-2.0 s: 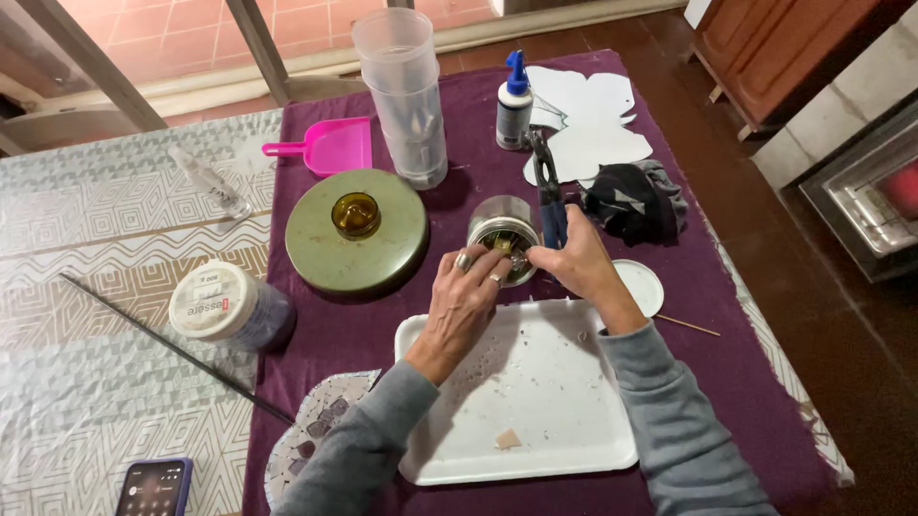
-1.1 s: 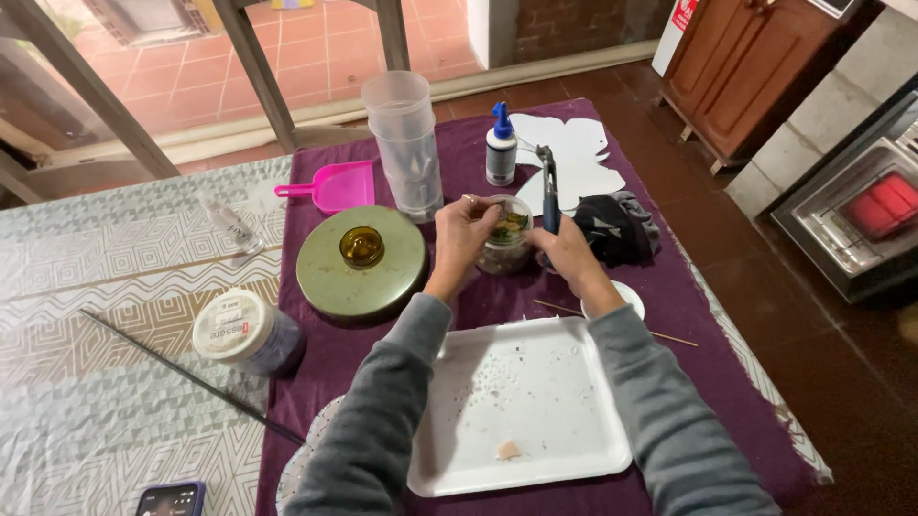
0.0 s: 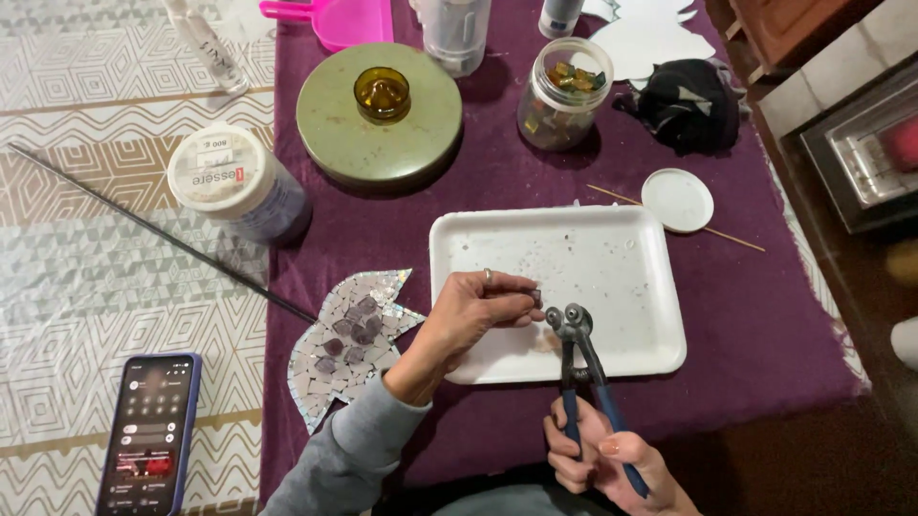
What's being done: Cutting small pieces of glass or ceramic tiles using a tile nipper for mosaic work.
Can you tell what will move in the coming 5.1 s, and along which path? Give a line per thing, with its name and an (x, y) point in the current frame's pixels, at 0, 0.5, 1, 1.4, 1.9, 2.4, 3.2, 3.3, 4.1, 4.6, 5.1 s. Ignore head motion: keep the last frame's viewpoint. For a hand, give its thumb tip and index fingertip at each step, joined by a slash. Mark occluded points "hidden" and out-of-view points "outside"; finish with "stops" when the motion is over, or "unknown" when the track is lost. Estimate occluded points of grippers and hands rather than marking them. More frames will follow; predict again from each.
blue-handled wheeled tile nipper: (582, 376) (584, 377) (574, 370) (571, 373) (573, 373) (565, 377) stops
small purple glass tile piece: (535, 298) (536, 299) (544, 308) (545, 311) (539, 308) stops
left hand: (526, 298)/(533, 288) (527, 304)/(534, 294) (536, 310)/(541, 306) (539, 313)/(539, 304) (531, 302)/(530, 300) (536, 315)/(534, 307) (533, 315)/(529, 306) stops
right hand: (611, 442)/(562, 426) (613, 442)/(564, 426) (602, 436)/(557, 421) (597, 437)/(548, 421) (597, 443)/(549, 425) (594, 447)/(546, 431) (583, 441)/(554, 436) (581, 438)/(552, 433) (592, 437)/(557, 433) stops

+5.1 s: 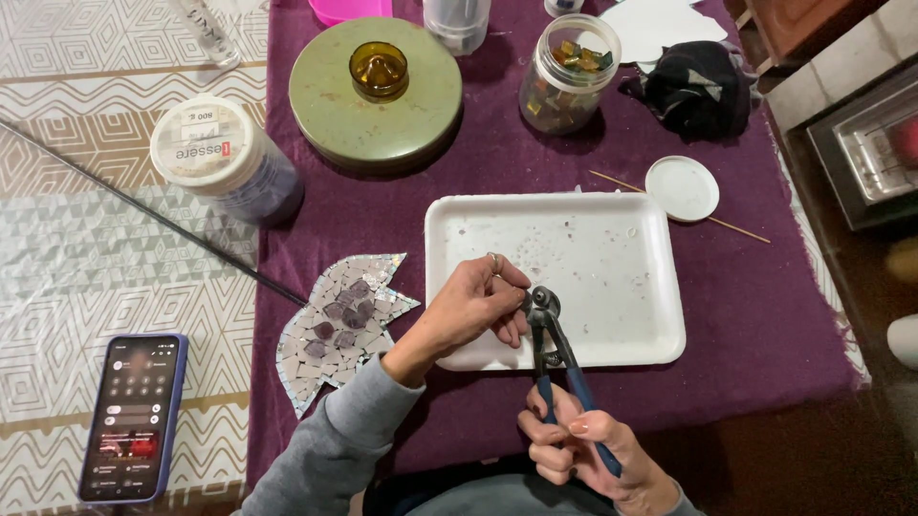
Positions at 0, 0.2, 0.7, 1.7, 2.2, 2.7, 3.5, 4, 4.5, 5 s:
blue-handled wheeled tile nipper: (554, 358) (554, 356) (554, 357) (551, 356) (575, 348) (572, 352) (560, 359) stops
right hand: (582, 424)/(550, 417) (581, 421)/(550, 417) (582, 422)/(551, 415) (577, 427)/(551, 415) (604, 421)/(566, 408) (599, 428)/(560, 411) (583, 433)/(551, 417) (592, 431)/(548, 416) (588, 433)/(542, 415) (578, 430)/(551, 416)

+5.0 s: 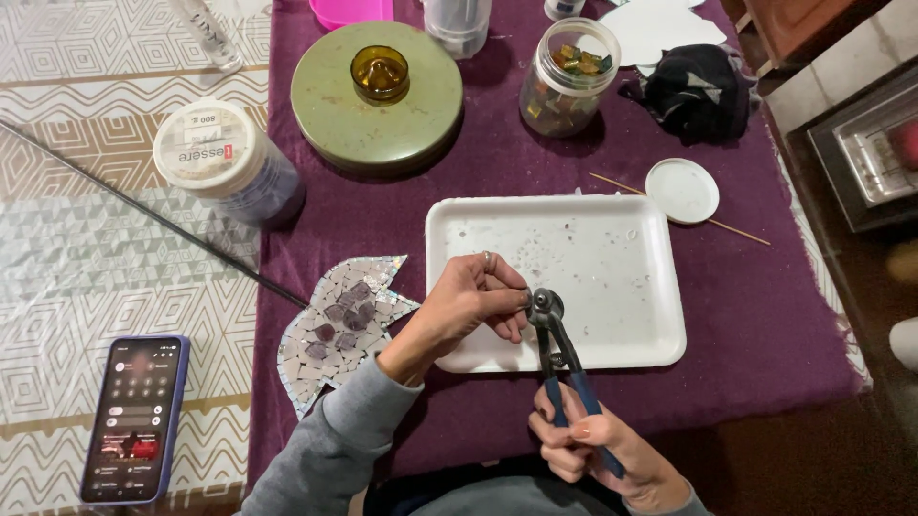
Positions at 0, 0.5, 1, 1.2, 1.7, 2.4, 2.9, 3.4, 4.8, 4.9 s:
right hand: (576, 429)/(550, 416) (582, 431)/(549, 418) (587, 436)/(547, 421) (585, 433)/(552, 423) (594, 418)/(559, 414) (585, 427)/(548, 417) (578, 429)/(544, 418) (575, 429)/(547, 420) (582, 432)/(548, 419) (586, 433)/(549, 418)

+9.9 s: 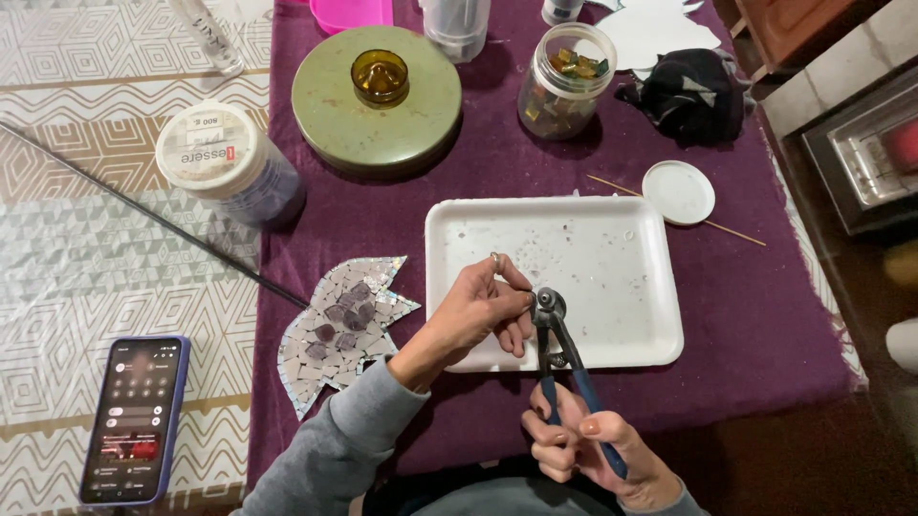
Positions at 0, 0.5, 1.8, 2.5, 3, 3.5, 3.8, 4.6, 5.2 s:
blue-handled wheeled tile nipper: (558, 358) (555, 358) (579, 349) (571, 355) (563, 361) (561, 360) (559, 360) (575, 351) (565, 357)
left hand: (528, 296)/(523, 289) (525, 296)/(522, 290) (535, 292)/(532, 277) (531, 290)/(535, 284) (533, 294)/(534, 288) (532, 292)/(533, 286) (530, 292)/(533, 286) (533, 291)/(544, 284) (532, 297)/(542, 290)
right hand: (585, 421)/(552, 418) (569, 419)/(554, 415) (614, 408)/(566, 407) (599, 420)/(554, 410) (589, 426)/(554, 416) (584, 429)/(553, 418) (582, 427)/(554, 418) (600, 419)/(562, 409) (590, 423)/(554, 412)

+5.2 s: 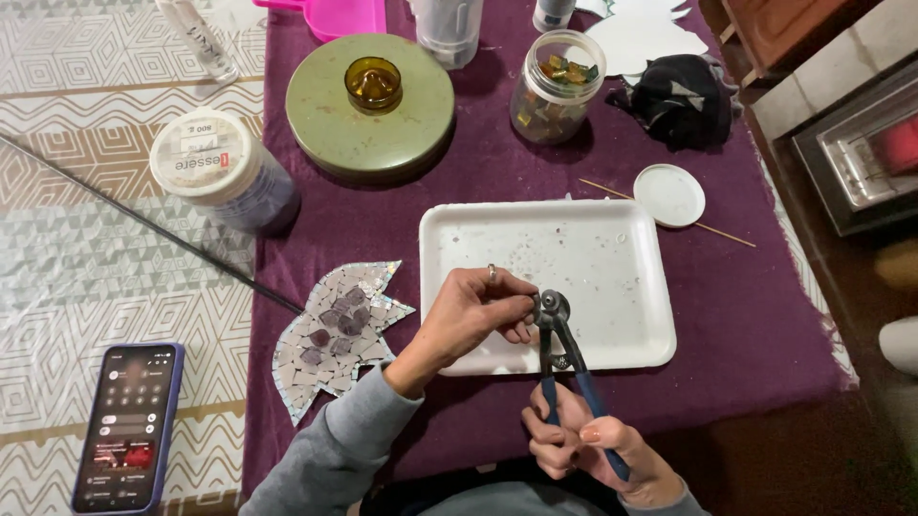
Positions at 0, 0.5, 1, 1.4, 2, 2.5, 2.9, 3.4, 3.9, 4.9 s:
blue-handled wheeled tile nipper: (561, 361) (557, 364) (555, 364) (554, 365) (555, 367) (557, 366) (556, 366) (568, 356) (577, 352) (559, 363)
left hand: (527, 302)/(536, 295) (526, 303)/(527, 299) (524, 301)/(525, 297) (524, 303)/(526, 299) (524, 305)/(526, 303) (524, 306)/(526, 303) (526, 308)/(528, 306) (534, 303)/(535, 285) (525, 294)/(523, 270) (526, 303)/(525, 292)
right hand: (586, 428)/(551, 417) (581, 431)/(553, 420) (586, 435)/(541, 418) (584, 435)/(549, 422) (584, 436)/(547, 422) (574, 430)/(550, 420) (582, 433)/(550, 424) (598, 417)/(556, 417) (606, 417)/(562, 407) (585, 431)/(549, 419)

